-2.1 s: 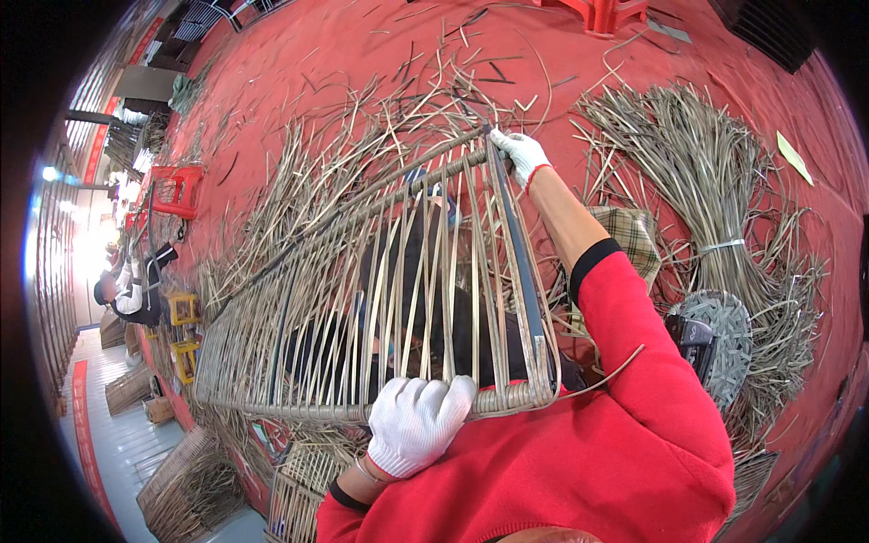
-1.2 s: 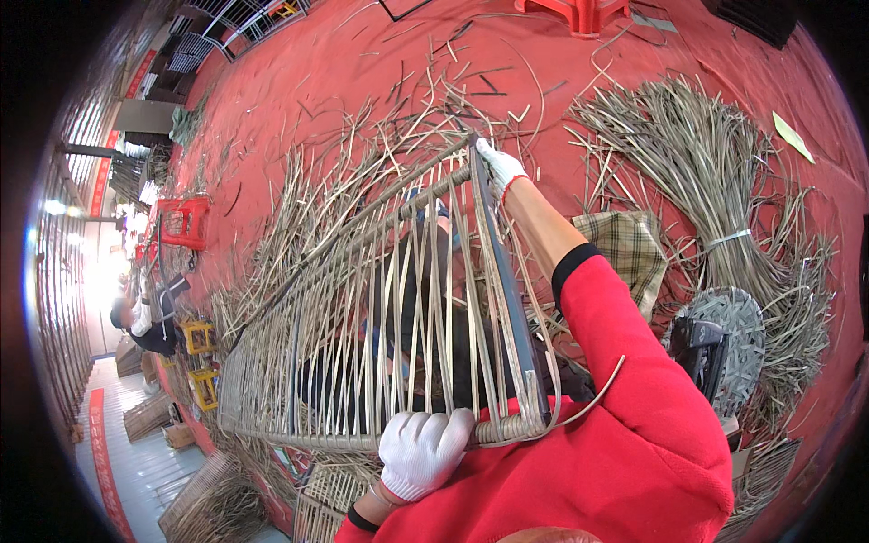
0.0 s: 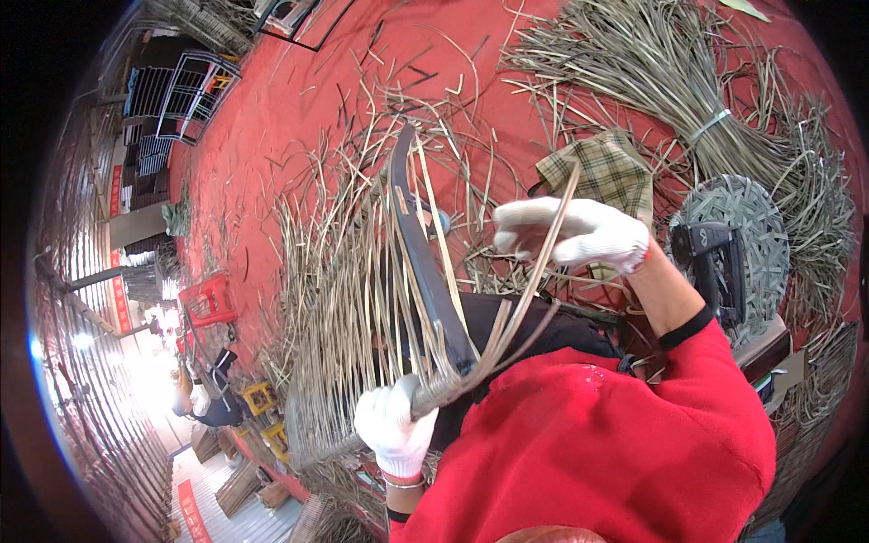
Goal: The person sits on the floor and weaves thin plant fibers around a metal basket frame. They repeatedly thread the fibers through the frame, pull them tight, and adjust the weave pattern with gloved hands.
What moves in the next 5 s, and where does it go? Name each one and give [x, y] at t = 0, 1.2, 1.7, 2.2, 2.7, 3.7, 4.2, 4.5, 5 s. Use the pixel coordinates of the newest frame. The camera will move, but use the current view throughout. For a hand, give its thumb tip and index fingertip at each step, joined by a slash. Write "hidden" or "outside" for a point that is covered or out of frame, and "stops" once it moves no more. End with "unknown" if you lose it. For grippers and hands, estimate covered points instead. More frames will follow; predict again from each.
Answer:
woven metal basket frame: [369, 305] [383, 342] [387, 346] [385, 347] [378, 342] [382, 322] [379, 324] [374, 326] [362, 327]
thin tan fiber strand: [543, 258] [572, 319] [586, 319] [602, 313] [562, 233] [538, 268] [531, 266] [512, 283] [471, 284]
left hand: [430, 397]/[411, 377] [455, 382]/[438, 369] [456, 392]/[442, 372] [459, 394]/[442, 377] [462, 409]/[445, 380] [462, 402]/[455, 392] [460, 403]/[453, 398] [461, 421]/[446, 417] [469, 429]/[436, 419]
right hand: [558, 256]/[499, 216] [611, 138]/[679, 228] [623, 129]/[689, 216] [643, 116]/[708, 198] [493, 87]/[496, 110] [418, 132]/[424, 155] [406, 126]/[413, 151] [396, 128]/[411, 152] [376, 128]/[384, 147]

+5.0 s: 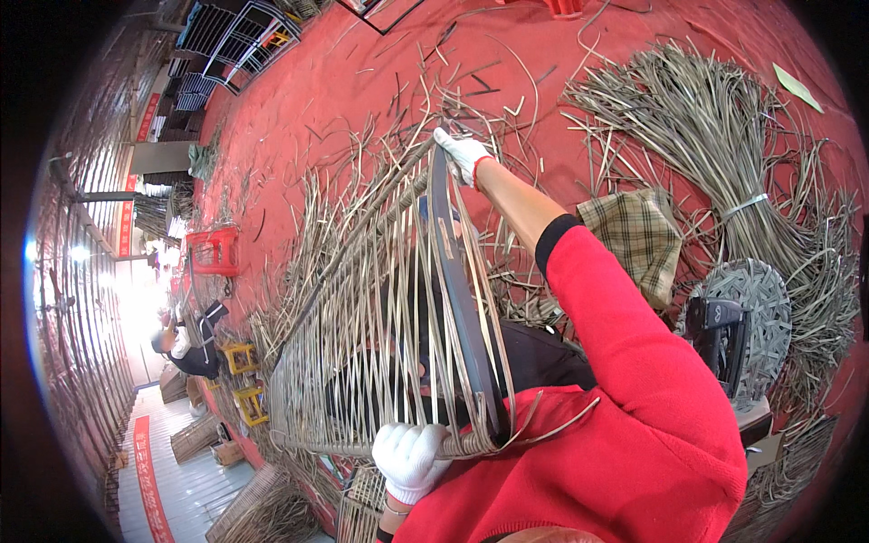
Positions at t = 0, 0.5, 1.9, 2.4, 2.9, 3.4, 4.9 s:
woven metal basket frame: [380, 326] [376, 296] [381, 335] [380, 330] [387, 322] [391, 339] [384, 338]
thin tan fiber strand: [489, 305] [636, 236] [502, 508] [543, 315] [573, 279] [548, 273] [539, 310]
left hand: [466, 447]/[436, 432] [457, 363]/[441, 346] [473, 361]/[463, 335] [467, 355]/[458, 340] [472, 361]/[456, 337] [468, 416]/[457, 382] [465, 437]/[453, 438]
right hand: [434, 130]/[436, 151] [587, 113]/[579, 131] [555, 404]/[571, 380] [573, 273]/[577, 278] [579, 258]/[581, 255] [499, 173]/[498, 180] [469, 158]/[478, 168]

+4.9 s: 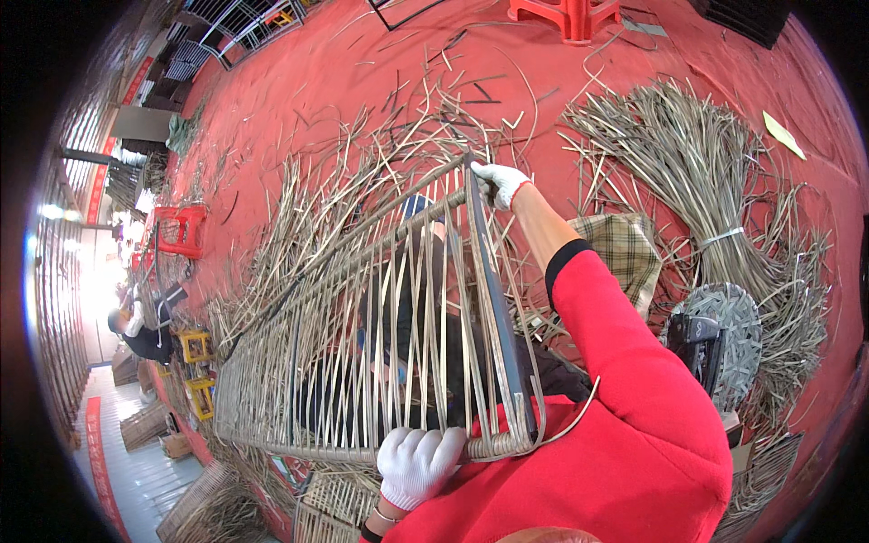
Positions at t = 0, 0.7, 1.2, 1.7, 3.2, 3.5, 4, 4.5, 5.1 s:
woven metal basket frame: [380, 333] [363, 311] [313, 312] [293, 328] [356, 289] [330, 304] [317, 312] [314, 317] [336, 302]
thin tan fiber strand: [523, 319] [601, 273] hidden hidden hidden hidden hidden hidden hidden
long pale fiber strip: hidden hidden hidden hidden [377, 329] [339, 331] [329, 312] [338, 333] [307, 323]
left hand: [465, 442]/[452, 442] [460, 378]/[452, 349] [491, 220]/[485, 206] [350, 397]/[333, 394] [320, 348]/[292, 324] [277, 335]/[276, 322] [260, 332]/[264, 321] [271, 357]/[271, 354] [238, 387]/[247, 385]
right hand: [469, 162]/[477, 172] [523, 140]/[517, 153] [463, 311]/[455, 288] [349, 300]/[343, 296] [428, 274]/[427, 262] [426, 300]/[392, 277] [419, 291]/[414, 280] [427, 287]/[419, 278] [412, 201]/[421, 210]

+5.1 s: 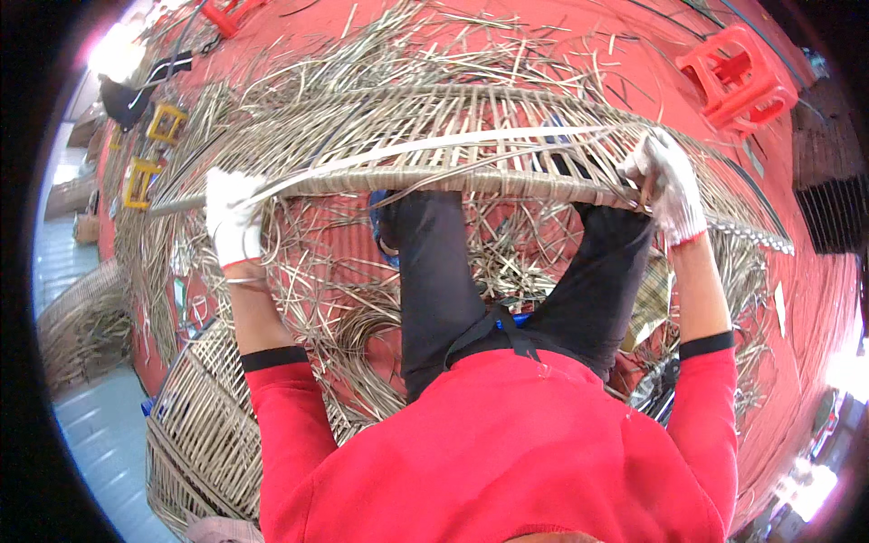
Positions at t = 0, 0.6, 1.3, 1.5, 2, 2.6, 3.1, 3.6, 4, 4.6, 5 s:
woven metal basket frame: [462, 147] [491, 143] [529, 140] [519, 143] [512, 137] [508, 137] [524, 135] [533, 128] [519, 145] [519, 146] [509, 140]
long pale fiber strip: [441, 141] [612, 95] [560, 79] [535, 95] [500, 110] [525, 113] [516, 122] [541, 114] [522, 181] [520, 185] [517, 204]
left hand: [231, 168]/[243, 172] [295, 174]/[287, 149] [452, 140]/[444, 135] [443, 133]/[435, 136] [415, 166]/[413, 150] [506, 162]/[520, 143] [507, 181]/[501, 168] [530, 187]/[537, 181] [506, 245]/[499, 231] [488, 239]/[477, 230] [484, 229]/[472, 220]
right hand: [646, 139]/[640, 150] [611, 131]/[605, 138] [619, 118]/[615, 117] [602, 125]/[591, 122] [583, 153]/[579, 143] [586, 148]/[581, 152] [591, 138]/[583, 151] [589, 137]/[583, 148] [574, 159]/[575, 151] [574, 219]/[571, 203] [569, 214]/[569, 202]

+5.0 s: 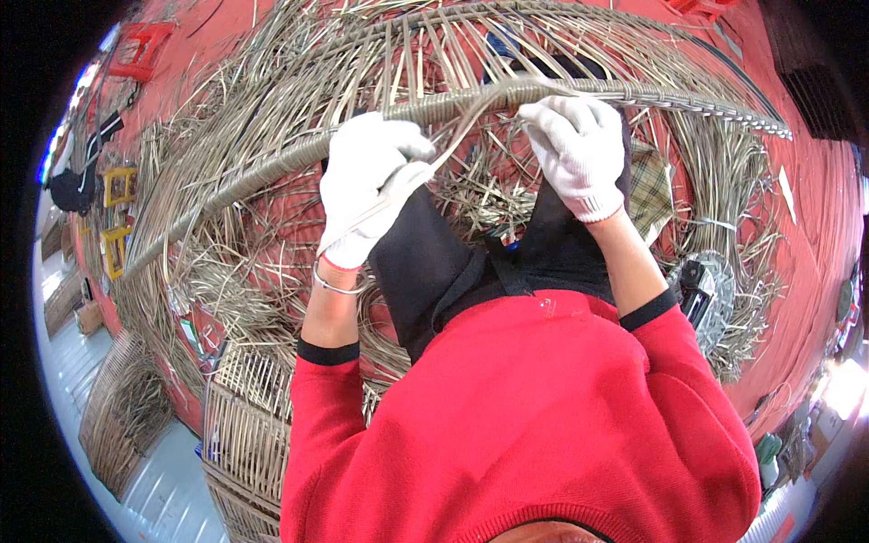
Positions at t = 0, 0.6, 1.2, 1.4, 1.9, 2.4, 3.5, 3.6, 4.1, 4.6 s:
woven metal basket frame: [428, 65] [367, 90] [338, 97] [337, 98] [343, 94] [347, 93] [347, 104] [343, 111] [352, 103] [351, 97]
long pale fiber strip: [455, 136] [360, 151] [331, 84] [332, 88] [339, 83] [344, 97] [321, 143] stops
thin tan fiber strand: hidden hidden hidden hidden hidden hidden [318, 179] [323, 182] [312, 180] [276, 162]
left hand: [429, 174]/[411, 169] [311, 140]/[302, 110] [329, 112]/[322, 105] [332, 108]/[325, 98] [316, 95]/[317, 104] [326, 157]/[316, 135] [246, 192]/[254, 203] [243, 197]/[250, 218] [244, 195]/[263, 208] [293, 179]/[283, 173]
right hand: [527, 128]/[522, 115] [457, 130]/[452, 101] [470, 105]/[464, 81] [468, 103]/[461, 78] [472, 106]/[464, 82] [471, 106]/[462, 83] [387, 148]/[374, 139] [387, 149]/[377, 144] [388, 146]/[385, 137] [399, 116]/[400, 91]

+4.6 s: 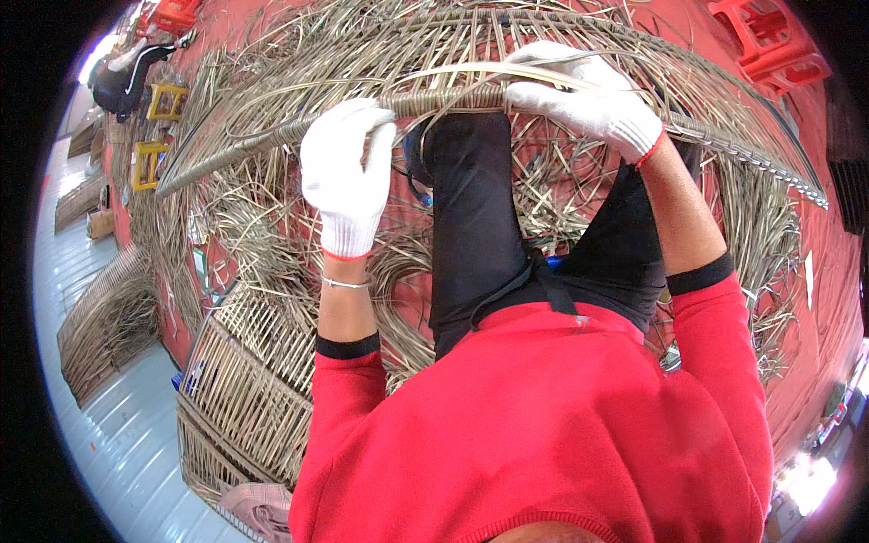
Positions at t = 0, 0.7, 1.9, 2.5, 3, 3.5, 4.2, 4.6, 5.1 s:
woven metal basket frame: [468, 65] [438, 67] [414, 71] [414, 67] [386, 72] [364, 65] [389, 61] [386, 63] [385, 68]
thin tan fiber strand: [364, 106] [326, 83] [353, 88] [301, 124] [287, 156] [280, 120] [371, 84] [399, 76] [381, 85]
left hand: [387, 123]/[382, 112] [289, 78]/[299, 55] [342, 88]/[336, 85] [211, 160]/[208, 145] [189, 221]/[184, 199] [244, 158]/[223, 122] [366, 53]/[377, 34] [364, 80]/[375, 71] [349, 87]/[335, 78]
right hand: [513, 96]/[513, 77] [578, 107]/[576, 80] [578, 107]/[579, 79] [586, 111]/[581, 78] [461, 125]/[448, 87] [414, 100]/[418, 92] [424, 83]/[424, 77] [421, 79]/[422, 72] [403, 79]/[398, 70]

